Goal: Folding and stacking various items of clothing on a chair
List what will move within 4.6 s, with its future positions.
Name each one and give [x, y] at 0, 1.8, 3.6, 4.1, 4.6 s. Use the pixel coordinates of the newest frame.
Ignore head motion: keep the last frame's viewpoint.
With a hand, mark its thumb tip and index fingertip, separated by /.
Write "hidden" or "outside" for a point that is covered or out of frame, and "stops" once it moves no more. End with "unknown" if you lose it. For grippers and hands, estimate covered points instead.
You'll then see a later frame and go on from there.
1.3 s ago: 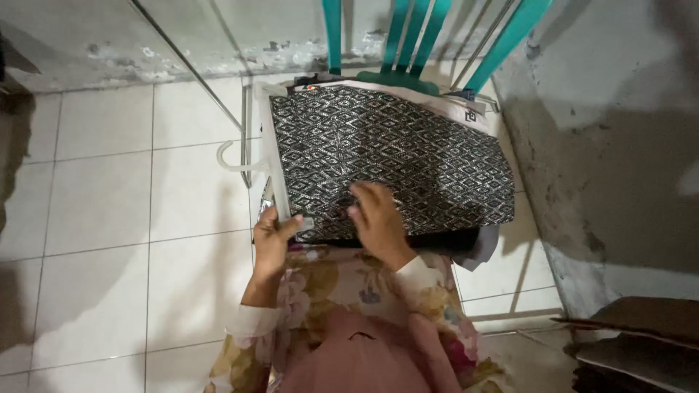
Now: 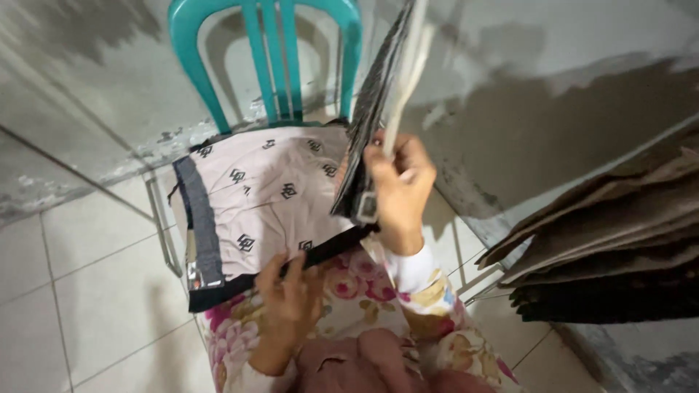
black-and-white patterned shorts on a white clip hanger: [380, 120] hidden [455, 243] stops
left hand: [314, 271]/[300, 253] [256, 296]/[257, 277] [244, 273]/[227, 258] [246, 280]/[226, 262] [213, 318]/[195, 316]

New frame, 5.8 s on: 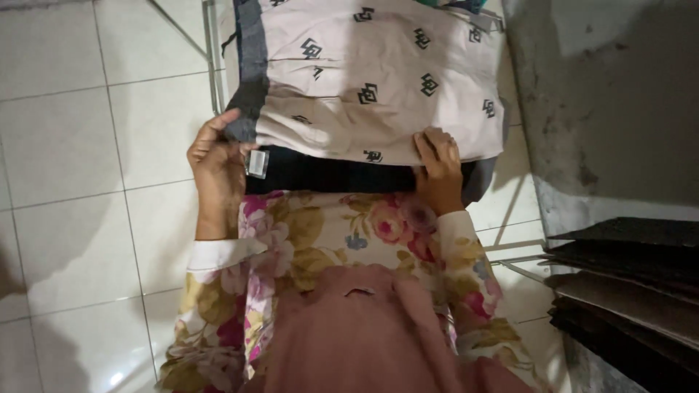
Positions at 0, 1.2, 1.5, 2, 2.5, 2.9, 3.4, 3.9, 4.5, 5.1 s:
pale pink shorts with black logos and grey waistband: [369, 82] [396, 90] [364, 77] [365, 86] [364, 87] [375, 89] [364, 91] [365, 83] [360, 80] [356, 83]
right hand: [415, 155]/[416, 132] outside/[605, 2] [458, 64]/[459, 26] [383, 109]/[394, 75] [385, 106]/[396, 74] [373, 149]/[378, 116] [369, 147]/[362, 136] [366, 103]/[376, 95] [368, 137]/[373, 113] [422, 152]/[415, 131]

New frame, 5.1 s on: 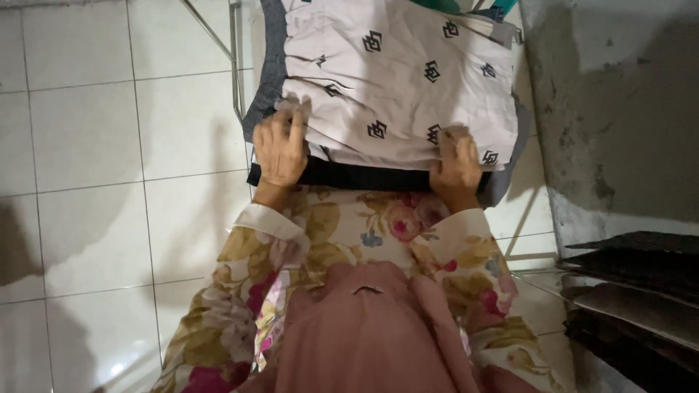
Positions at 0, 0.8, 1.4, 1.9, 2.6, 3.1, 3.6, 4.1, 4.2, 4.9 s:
pale pink shorts with black logos and grey waistband: [382, 82] [396, 87] [398, 97] [391, 97] [384, 93] [386, 105] stops
left hand: [296, 127]/[298, 114] [297, 141]/[302, 133] [301, 153]/[305, 147] [317, 156]/[313, 127] [350, 111]/[351, 105] [252, 128]/[236, 117] [365, 62]/[362, 38] [366, 70]/[346, 40] [374, 133]/[373, 102] [281, 170]/[262, 151]
right hand: [442, 155]/[436, 133] [475, 163]/[475, 155] [478, 174]/[483, 176] [499, 172]/[505, 175] [345, 144]/[345, 146] [406, 118]/[420, 88] [411, 80]/[413, 62] [372, 106]/[392, 72] [392, 116]/[406, 83] [304, 46]/[295, 34]

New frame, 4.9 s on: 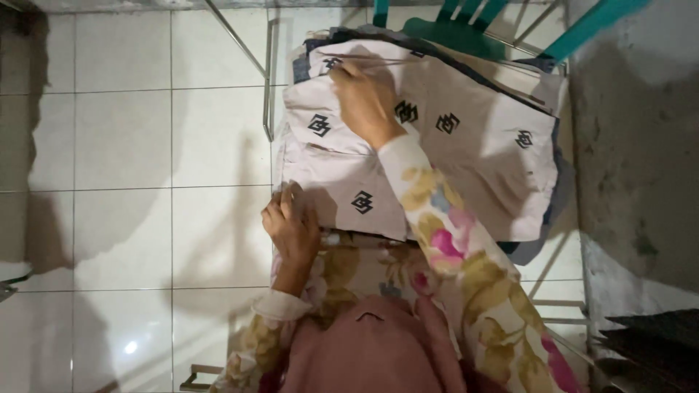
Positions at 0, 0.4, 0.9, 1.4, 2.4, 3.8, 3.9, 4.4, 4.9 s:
pale pink shorts with black logos and grey waistband: [413, 147] [415, 135] [420, 139] [421, 143] [421, 143] [443, 136] [442, 136] [418, 136] [408, 146]
left hand: [307, 202]/[290, 184] [294, 208]/[292, 192] [290, 196]/[289, 195] [344, 116]/[330, 83] [345, 195]/[334, 161] [324, 195]/[327, 174] [320, 194]/[326, 175] [308, 176]/[308, 167] [301, 65]/[293, 60]
right hand: [339, 85]/[332, 74] [324, 57]/[322, 47] [339, 92]/[336, 80] [434, 99]/[444, 73] [476, 176]/[490, 156] [570, 215]/[573, 222] [562, 214]/[563, 220] [539, 133]/[533, 129] [544, 87]/[545, 88]

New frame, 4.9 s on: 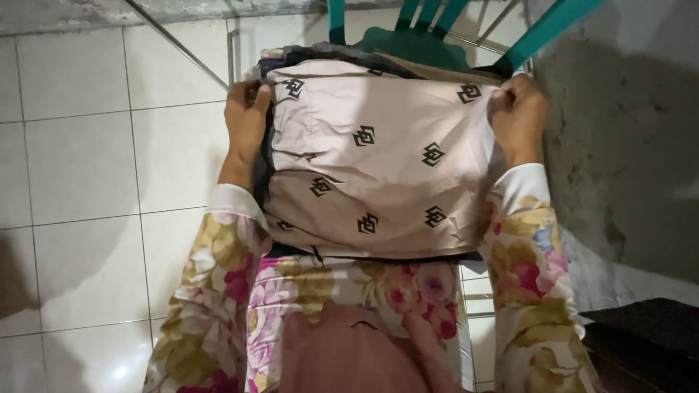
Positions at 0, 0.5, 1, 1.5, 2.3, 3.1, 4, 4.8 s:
pale pink shorts with black logos and grey waistband: [377, 158] [373, 156] [375, 153] [392, 151] [388, 146] [391, 145] [381, 155] [381, 155]
left hand: [266, 88]/[259, 83] [282, 94]/[270, 75] [247, 80]/[229, 63] [339, 223]/[343, 211] [331, 213]/[339, 202] [333, 229]/[334, 220] [344, 105]/[340, 83] [374, 110]/[364, 78]
right hand: [498, 95]/[499, 95] [486, 114]/[490, 106] [535, 100]/[535, 92] [524, 207]/[520, 211] [516, 199]/[517, 204] [514, 189]/[509, 194] [410, 139]/[425, 113] [462, 107]/[474, 99]

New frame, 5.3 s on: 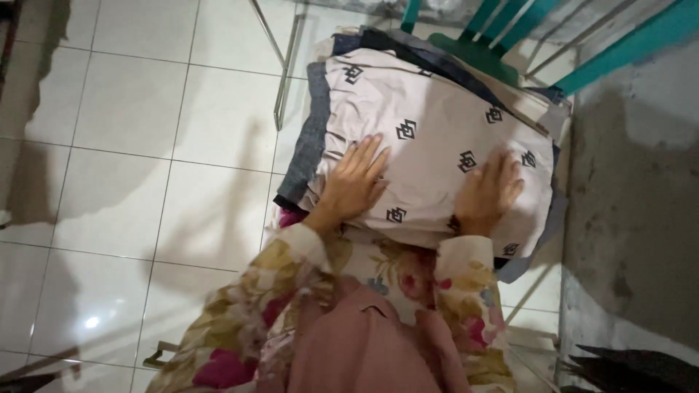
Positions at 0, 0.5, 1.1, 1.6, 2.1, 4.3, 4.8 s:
pale pink shorts with black logos and grey waistband: [426, 153] [419, 139] [424, 126] [415, 123] [417, 130] [435, 147] [435, 147]
left hand: [391, 178]/[390, 144] [309, 152]/[294, 142] [302, 166]/[291, 162] [295, 171]/[286, 183] [289, 172]/[281, 170] [392, 84]/[397, 67] outside
right hand: [473, 166]/[496, 145] [422, 130]/[433, 114] [328, 65]/[330, 45] [338, 34]/[341, 28] [369, 71]/[379, 48] [423, 132]/[447, 108] [426, 134]/[449, 110]

